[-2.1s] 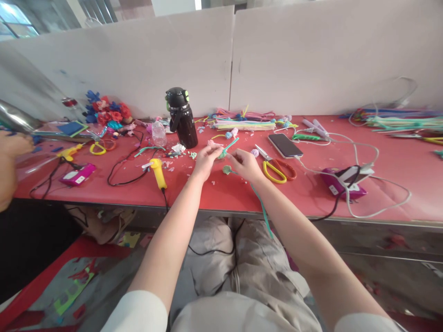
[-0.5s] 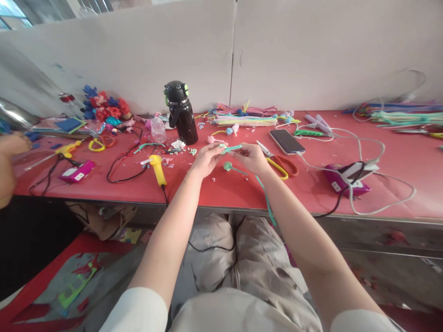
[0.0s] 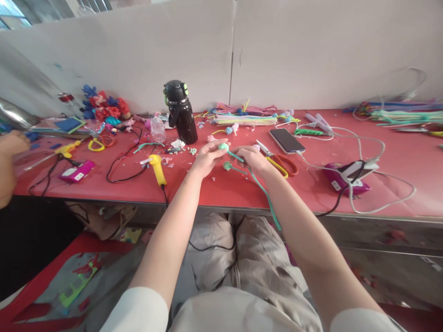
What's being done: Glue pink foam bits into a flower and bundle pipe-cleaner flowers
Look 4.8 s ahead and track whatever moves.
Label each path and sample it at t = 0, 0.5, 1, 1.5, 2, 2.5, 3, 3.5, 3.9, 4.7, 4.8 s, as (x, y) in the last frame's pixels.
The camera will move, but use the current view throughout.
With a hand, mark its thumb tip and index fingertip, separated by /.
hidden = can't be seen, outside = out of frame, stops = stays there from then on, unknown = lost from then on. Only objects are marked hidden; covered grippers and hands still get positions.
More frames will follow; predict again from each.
left hand: (227, 151)/(226, 141) (231, 156)/(232, 142) (233, 154)/(231, 142) (230, 151)/(228, 145) (234, 155)/(231, 147) (234, 157)/(231, 148) (236, 157)/(231, 147) (235, 154)/(229, 145) (233, 151)/(227, 144) stops
right hand: (232, 153)/(232, 159) (228, 152)/(238, 160) (228, 153)/(235, 158) (230, 152)/(235, 155) (230, 146)/(234, 157) (229, 148)/(234, 157) (228, 146)/(234, 157) (230, 144)/(237, 156) (229, 152)/(233, 155) (228, 152)/(228, 145) (227, 152)/(228, 146)

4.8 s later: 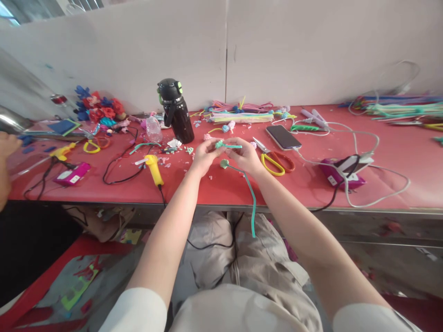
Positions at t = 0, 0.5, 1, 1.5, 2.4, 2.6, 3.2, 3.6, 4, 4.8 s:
left hand: (226, 148)/(222, 142) (225, 148)/(221, 141) (225, 148)/(220, 142) (224, 143)/(222, 142) (225, 143)/(226, 151) (225, 143)/(226, 150) (228, 145)/(225, 152) (227, 147)/(225, 153) (226, 145)/(223, 152) (223, 143)/(219, 154)
right hand: (223, 151)/(224, 144) (223, 150)/(226, 146) (226, 150)/(227, 150) (224, 148)/(227, 149) (226, 149)/(229, 153) (225, 149)/(229, 153) (225, 151)/(229, 153) (225, 151)/(229, 154) (225, 150)/(227, 153) (220, 148)/(222, 152)

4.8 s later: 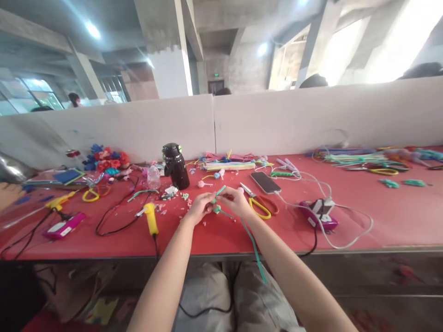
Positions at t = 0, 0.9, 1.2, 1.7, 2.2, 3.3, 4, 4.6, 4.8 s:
left hand: (218, 193)/(215, 200) (221, 196)/(218, 192) (222, 196)/(220, 191) (218, 193)/(217, 194) (220, 195)/(219, 196) (222, 197)/(221, 198) (221, 196)/(221, 197) stops

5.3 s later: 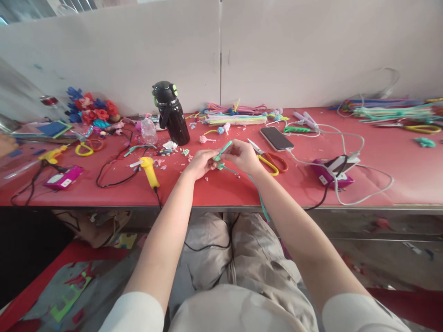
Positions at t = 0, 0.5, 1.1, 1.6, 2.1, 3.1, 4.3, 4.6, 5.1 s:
left hand: (220, 151)/(220, 156) (219, 143)/(219, 156) (222, 146)/(220, 157) (223, 146)/(220, 158) (220, 145)/(219, 155) (219, 147)/(219, 156) (216, 143)/(217, 154) (217, 145)/(217, 154) (222, 146)/(218, 155)

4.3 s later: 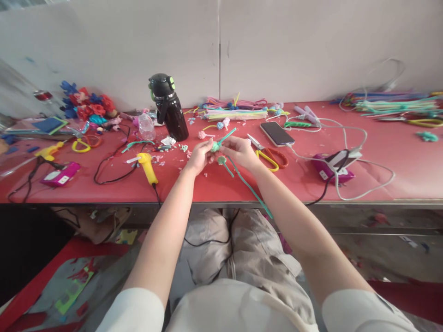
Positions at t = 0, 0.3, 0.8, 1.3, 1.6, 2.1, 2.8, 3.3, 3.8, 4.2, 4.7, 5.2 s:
left hand: (214, 138)/(215, 149) (216, 140)/(216, 149) (221, 141)/(217, 151) (219, 143)/(214, 153) (218, 143)/(216, 152) (219, 139)/(219, 153) (219, 145)/(219, 145) (222, 147)/(220, 148) (221, 149)/(221, 148) (219, 147)/(219, 147) (221, 148)/(220, 149) (223, 147)/(221, 152)

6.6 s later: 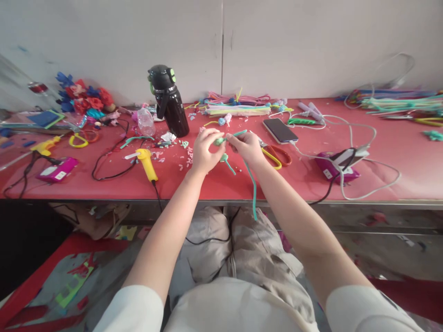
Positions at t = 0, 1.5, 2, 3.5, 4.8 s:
green pipe-cleaner flower with long stem: (220, 140) (221, 139) (218, 137) (216, 141) (208, 148)
left hand: (224, 142)/(225, 136) (223, 136)/(220, 138) (218, 134)/(216, 133) (219, 142)/(218, 137) (212, 146)/(213, 142)
right hand: (225, 133)/(232, 148) (224, 135)/(230, 146) (234, 125)/(232, 138) (220, 142)/(223, 144) (229, 137)/(230, 142)

